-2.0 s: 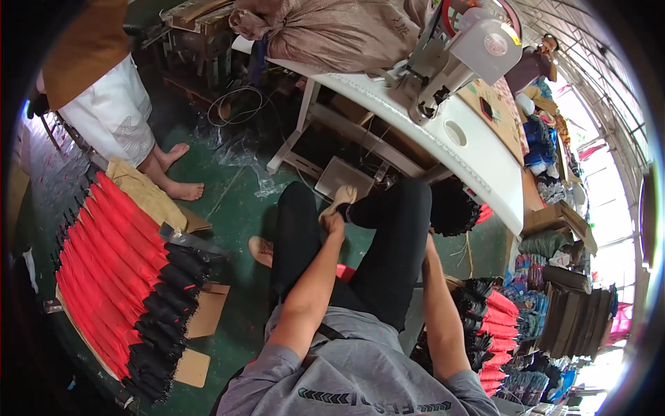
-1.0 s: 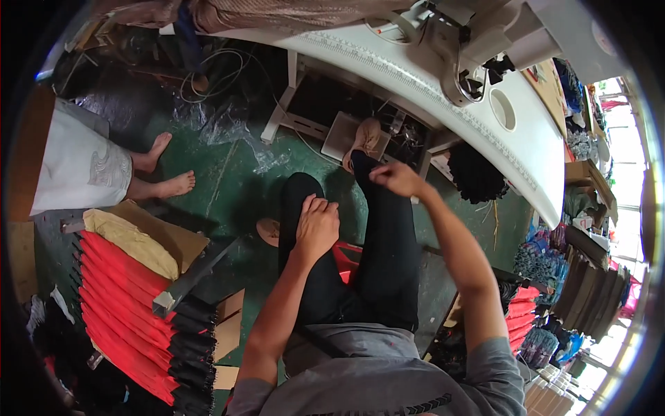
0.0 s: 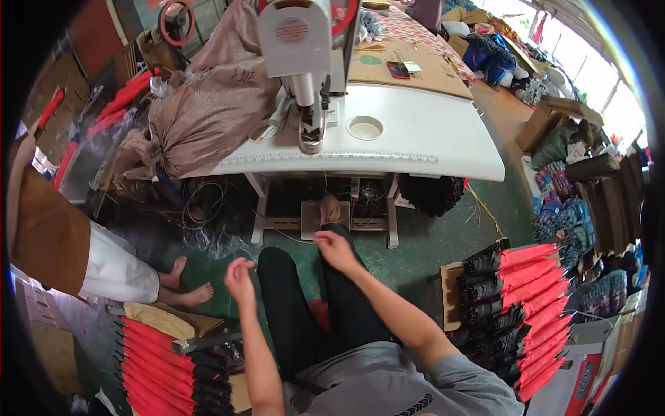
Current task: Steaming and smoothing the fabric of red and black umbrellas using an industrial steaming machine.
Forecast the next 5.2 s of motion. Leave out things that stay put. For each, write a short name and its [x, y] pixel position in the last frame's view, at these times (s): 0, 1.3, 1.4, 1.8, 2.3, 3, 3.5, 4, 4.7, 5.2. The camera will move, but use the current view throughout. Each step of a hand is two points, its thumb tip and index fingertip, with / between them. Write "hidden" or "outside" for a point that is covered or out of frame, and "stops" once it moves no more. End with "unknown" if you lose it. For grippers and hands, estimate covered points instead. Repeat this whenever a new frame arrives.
left hand: [246, 257]/[247, 252] [254, 231]/[273, 237] [252, 231]/[271, 237] [254, 233]/[273, 235] [259, 239]/[279, 235] [256, 240]/[272, 237] [237, 235]/[253, 233] [239, 244]/[250, 240] [240, 237]/[256, 232] [242, 235]/[261, 232]
right hand: [321, 236]/[319, 234] [301, 261]/[302, 269] [300, 261]/[301, 269] [301, 256]/[300, 267] [304, 258]/[302, 272] [303, 263]/[304, 275] [295, 262]/[293, 271] [295, 265]/[291, 274] [299, 262]/[303, 263] [306, 253]/[306, 255]

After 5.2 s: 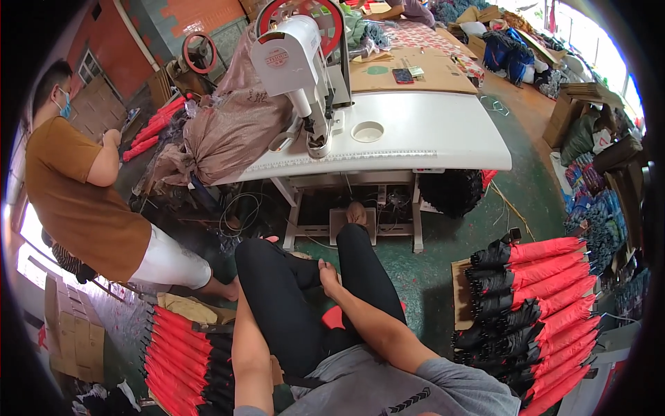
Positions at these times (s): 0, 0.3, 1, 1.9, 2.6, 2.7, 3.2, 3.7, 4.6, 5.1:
pair of red and black folded umbrellas: hidden hidden hidden hidden hidden hidden hidden hidden [545, 301] [547, 286]
left hand: [256, 241]/[272, 238] [249, 243]/[267, 238] [257, 224]/[278, 221] [262, 222]/[281, 225] [248, 221]/[255, 221] [250, 230]/[250, 228] [293, 270]/[279, 256] [344, 294]/[353, 285] [353, 286]/[356, 282] [351, 274]/[354, 271]
right hand: [319, 259]/[321, 262] [315, 259]/[315, 262] [305, 259]/[315, 261] [318, 258]/[315, 259] [318, 254]/[320, 243] [322, 256]/[324, 241] [339, 254]/[343, 243] [480, 259]/[483, 257] [525, 282]/[529, 296] [526, 279]/[532, 289]

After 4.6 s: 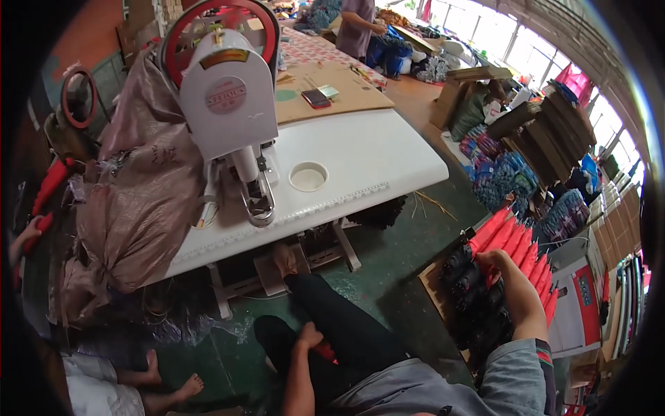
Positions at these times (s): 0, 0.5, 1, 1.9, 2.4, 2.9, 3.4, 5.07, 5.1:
pair of red and black folded umbrellas: [497, 266] [491, 255] [513, 251] [245, 337] [266, 291] [260, 287] [221, 365] [286, 343] [286, 342]
left hand: [317, 330]/[316, 325] [315, 322]/[314, 317] [308, 317]/[307, 311] [336, 370]/[306, 347] [344, 365]/[316, 340] [353, 367]/[310, 352] outside outside/[305, 392] outside/[304, 392]
right hand: [473, 260]/[479, 268] [472, 257]/[478, 262] [496, 259]/[491, 255] [354, 381]/[323, 333] [310, 356]/[283, 316] [303, 370]/[275, 314] [241, 393]/[212, 359] [260, 303]/[255, 299] [260, 303]/[255, 298]

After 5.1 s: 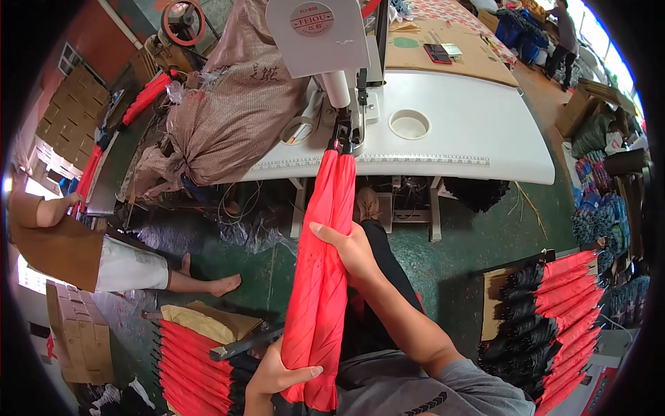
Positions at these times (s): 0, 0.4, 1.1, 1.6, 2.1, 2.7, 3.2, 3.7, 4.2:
pair of red and black folded umbrellas: [322, 272] [323, 280] [330, 279] [337, 284] [316, 329] [221, 383] [208, 387] stops
left hand: [321, 373]/[314, 327] [314, 390]/[310, 344] [324, 382]/[318, 336] [330, 381]/[322, 334] [347, 389]/[304, 354] [276, 401]/[237, 405] [225, 385]/[210, 397] [245, 383]/[224, 392] [239, 385]/[220, 391]
right hand: [316, 225]/[315, 221] [318, 246]/[317, 235] [326, 234]/[325, 226] [330, 240]/[330, 232] [313, 294]/[313, 279] [287, 361]/[280, 356] [329, 302]/[328, 303] [339, 292]/[335, 294] [341, 291]/[337, 294]

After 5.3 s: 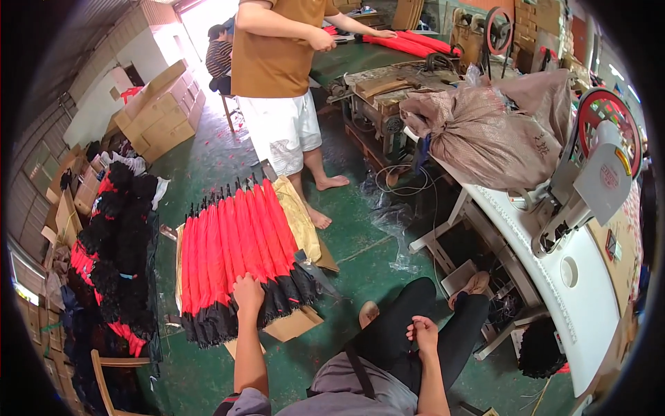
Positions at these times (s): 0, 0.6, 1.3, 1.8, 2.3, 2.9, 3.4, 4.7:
pair of red and black folded umbrellas: hidden hidden outside outside outside outside outside [609, 329]
left hand: [258, 281]/[248, 277] [256, 278]/[239, 269] [412, 309]/[418, 308] [423, 328]/[425, 325] [426, 334]/[427, 331] [424, 328]/[426, 326] [423, 328]/[426, 326] [498, 346]/[505, 341]
right hand: [417, 321]/[413, 319] [415, 319]/[410, 317] [426, 346]/[429, 343] outside outside outside outside [524, 374]/[567, 377]

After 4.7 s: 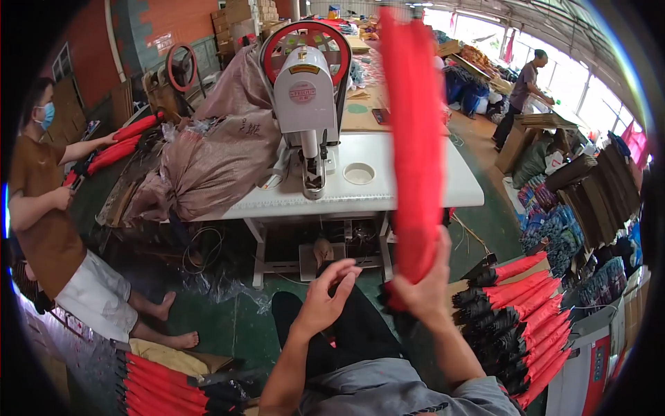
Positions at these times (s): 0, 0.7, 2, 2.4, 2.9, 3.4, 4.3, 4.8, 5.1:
pair of red and black folded umbrellas: [416, 166] [230, 259] [276, 240] [276, 244] [270, 250] [254, 231] [289, 308] [296, 286] [296, 287]
left hand: [355, 279]/[356, 270] [290, 313]/[269, 292] [319, 322]/[301, 297] [318, 320]/[303, 298] [318, 326]/[301, 306] [316, 335]/[282, 311] [298, 411]/[284, 376] [306, 380]/[292, 347] [306, 378]/[294, 347]
right hand: [396, 269]/[436, 223] [304, 344]/[301, 294] [291, 284]/[283, 272] [288, 290]/[277, 276] [282, 307]/[271, 281] [262, 289]/[252, 263] [278, 281]/[280, 275] [291, 246]/[288, 246] [291, 245]/[288, 245]

